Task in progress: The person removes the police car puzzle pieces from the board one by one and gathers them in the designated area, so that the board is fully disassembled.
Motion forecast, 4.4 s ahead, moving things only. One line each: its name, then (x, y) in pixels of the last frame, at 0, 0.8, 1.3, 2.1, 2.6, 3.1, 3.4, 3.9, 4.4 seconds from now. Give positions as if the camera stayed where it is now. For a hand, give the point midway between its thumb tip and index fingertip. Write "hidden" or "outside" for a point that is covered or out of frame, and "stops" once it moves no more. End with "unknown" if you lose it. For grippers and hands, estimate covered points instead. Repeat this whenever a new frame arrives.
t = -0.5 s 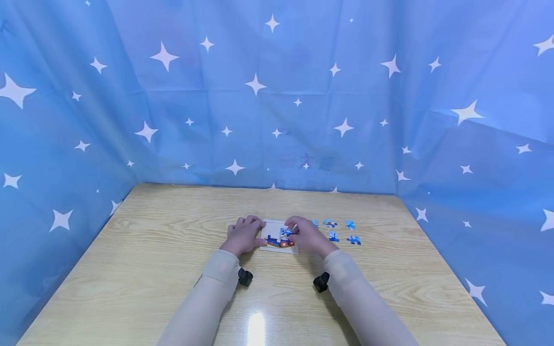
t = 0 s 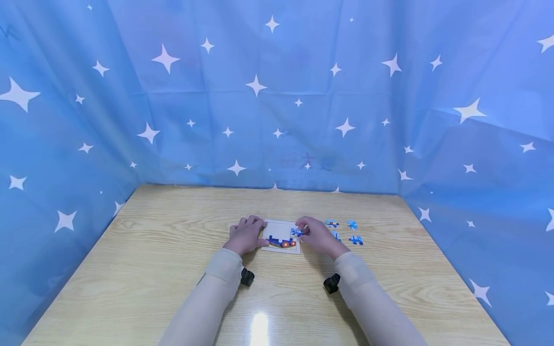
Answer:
light blue and white puzzle piece: (297, 232) (311, 231) (316, 233) (320, 237) stops
right hand: (304, 232) (319, 232) (325, 233) (329, 236) (326, 237) (302, 241) (296, 246) stops

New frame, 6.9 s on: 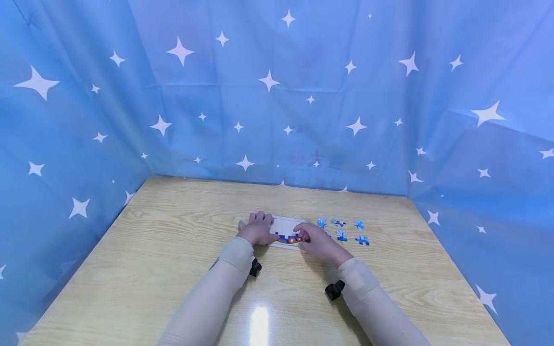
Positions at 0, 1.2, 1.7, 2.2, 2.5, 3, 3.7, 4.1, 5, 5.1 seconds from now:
blue and red corner puzzle piece: (299, 237) (298, 237) (301, 235) (314, 235) (324, 235) (334, 238) (348, 242) (355, 245) (367, 253) (367, 253)
right hand: (302, 238) (304, 238) (309, 237) (321, 237) (333, 237) (344, 240) (358, 245) (365, 249) (375, 256) (375, 256)

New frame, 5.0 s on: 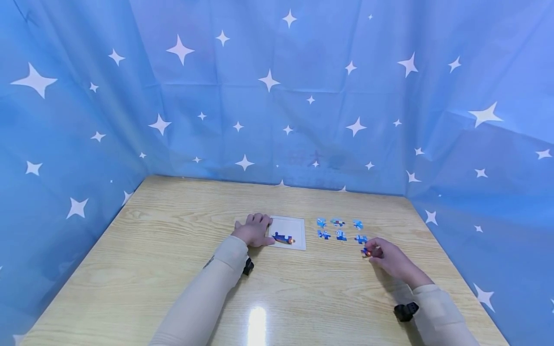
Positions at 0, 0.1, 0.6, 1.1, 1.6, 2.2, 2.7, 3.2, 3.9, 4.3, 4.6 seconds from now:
dark blue edge puzzle piece with orange spot: (288, 239) (288, 239) (288, 239) (288, 239) (288, 240) (288, 240) (288, 239) (288, 239) (288, 238) (294, 239) (301, 241)
right hand: (375, 255) (375, 255) (365, 248) (318, 238) (296, 243) (296, 241) (295, 241) (295, 242) (297, 241) (303, 242) (310, 244)

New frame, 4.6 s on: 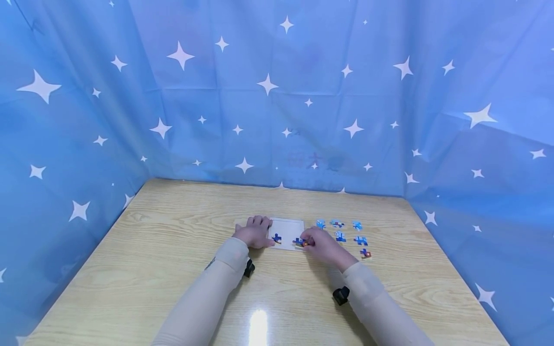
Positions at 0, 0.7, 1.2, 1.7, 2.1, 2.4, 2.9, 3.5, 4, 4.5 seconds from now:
dark blue edge puzzle piece with orange spot: (300, 242) (316, 247) (328, 250) (339, 251) (344, 251) stops
right hand: (309, 245) (325, 250) (337, 253) (349, 254) (353, 253) (354, 253) (351, 250) (322, 238) (297, 240) (286, 240)

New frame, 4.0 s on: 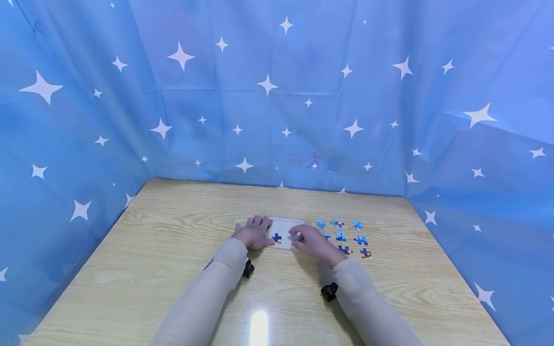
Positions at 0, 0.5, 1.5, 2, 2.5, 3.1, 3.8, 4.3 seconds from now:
dark blue corner puzzle piece: (277, 237) (277, 237) (279, 236) (286, 236) (293, 237) (302, 240) (318, 244) (324, 246)
right hand: (297, 239) (286, 239) (285, 239) (293, 238) (299, 240) (311, 241) (326, 246) (331, 249)

